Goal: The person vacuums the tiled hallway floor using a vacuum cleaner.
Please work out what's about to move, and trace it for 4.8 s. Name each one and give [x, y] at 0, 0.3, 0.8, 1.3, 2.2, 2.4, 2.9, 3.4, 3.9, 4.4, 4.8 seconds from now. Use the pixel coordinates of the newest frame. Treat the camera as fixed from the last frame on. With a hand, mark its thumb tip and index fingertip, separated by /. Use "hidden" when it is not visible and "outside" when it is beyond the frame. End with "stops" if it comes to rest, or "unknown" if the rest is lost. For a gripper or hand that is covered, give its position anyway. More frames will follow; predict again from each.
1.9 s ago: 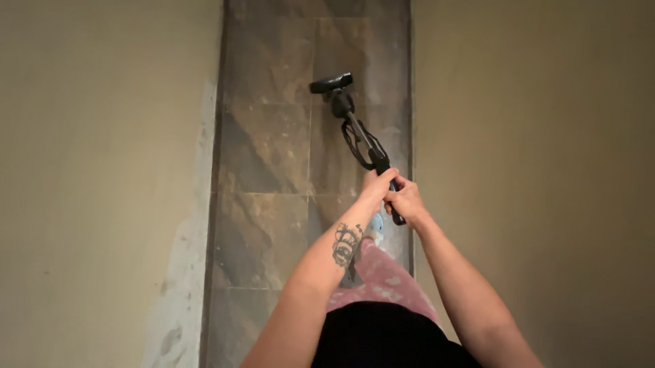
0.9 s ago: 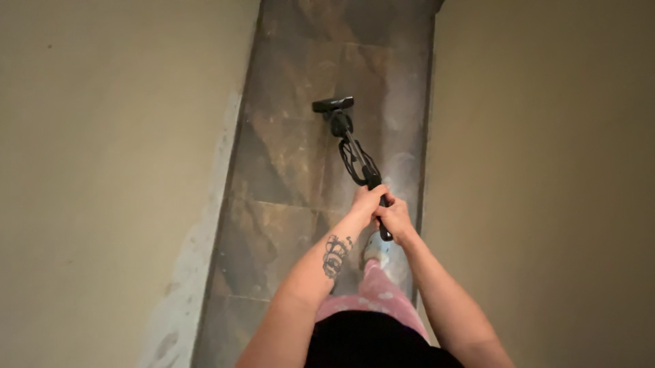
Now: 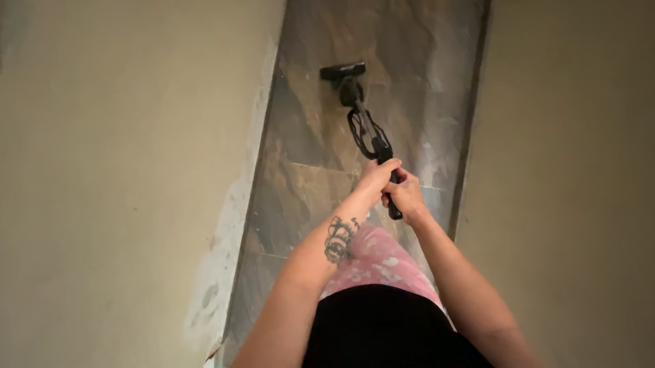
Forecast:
black stick vacuum cleaner: [364, 124] [357, 75] [336, 43] [288, 66] [270, 27] outside outside outside outside outside outside
left hand: [396, 160]/[396, 167] [387, 115]/[387, 123] [362, 83]/[364, 94] [317, 110]/[317, 117] [278, 67]/[278, 73] [278, 41]/[279, 42] outside outside outside outside outside
right hand: [380, 184]/[382, 177] [372, 139]/[374, 131] [347, 104]/[349, 99] [295, 128]/[298, 125] [263, 83]/[268, 83] [261, 52]/[268, 52] outside outside outside outside outside

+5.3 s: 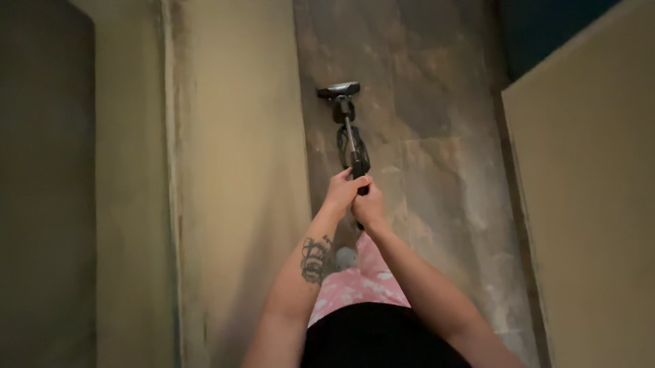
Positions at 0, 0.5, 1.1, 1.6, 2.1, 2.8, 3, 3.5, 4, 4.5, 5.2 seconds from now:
black stick vacuum cleaner: [351, 139] [373, 198] [422, 261] [443, 241] [440, 174] [455, 101] [466, 78] [481, 67] [484, 122] [499, 186] [567, 235]
left hand: [367, 176]/[366, 171] [391, 234]/[389, 227] [439, 298]/[436, 290] [462, 275]/[459, 271] [465, 212]/[460, 210] [472, 140]/[465, 138] [483, 119]/[475, 116] [501, 114]/[491, 110] [503, 163]/[496, 156] [519, 222]/[514, 214] [586, 269]/[580, 260]
right hand: [353, 183]/[355, 175] [378, 243]/[377, 238] [425, 305]/[425, 300] [451, 290]/[449, 287] [448, 222]/[446, 224] [458, 147]/[456, 152] [471, 125]/[469, 127] [495, 120]/[491, 119] [493, 170]/[490, 166] [510, 232]/[508, 230] [577, 281]/[575, 280]

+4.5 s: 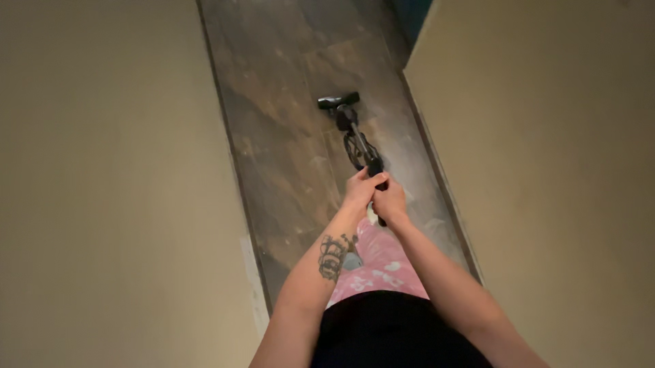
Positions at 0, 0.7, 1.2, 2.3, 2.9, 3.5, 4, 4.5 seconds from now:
black stick vacuum cleaner: [358, 144] [421, 176] [457, 175] [427, 68] outside outside outside outside
left hand: [384, 174]/[382, 168] [445, 204]/[442, 198] [484, 202]/[480, 197] [459, 102]/[448, 101] [452, 33]/[446, 34] [449, 2]/[443, 5] [448, 11]/[442, 14] outside
right hand: [373, 184]/[374, 183] [434, 216]/[436, 216] [477, 214]/[476, 213] [447, 111]/[448, 112] [443, 43]/[442, 43] [437, 23]/[436, 22] [437, 23]/[436, 21] outside

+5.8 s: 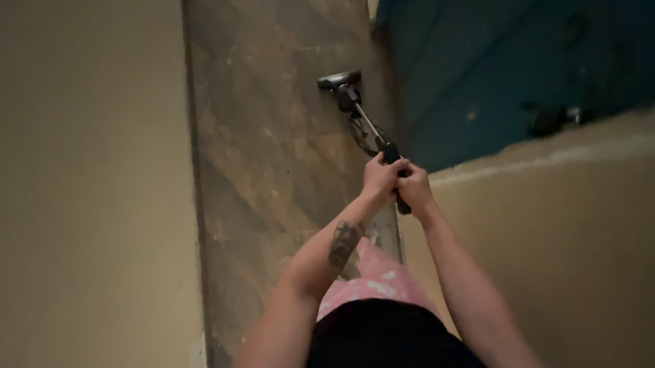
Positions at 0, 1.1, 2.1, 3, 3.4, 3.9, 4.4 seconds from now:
black stick vacuum cleaner: [370, 126] [309, 198] [271, 103] [267, 227] [237, 207] [179, 167] [159, 180]
left hand: [404, 159]/[396, 157] [347, 215]/[344, 216] [312, 123]/[310, 125] [311, 229]/[310, 230] [278, 215]/[280, 217] [212, 187]/[214, 186] [176, 200]/[181, 202]
right hand: [390, 173]/[388, 165] [338, 233]/[339, 230] [307, 141]/[309, 139] [311, 250]/[310, 245] [274, 237]/[272, 230] [200, 206]/[202, 199] [163, 212]/[167, 211]

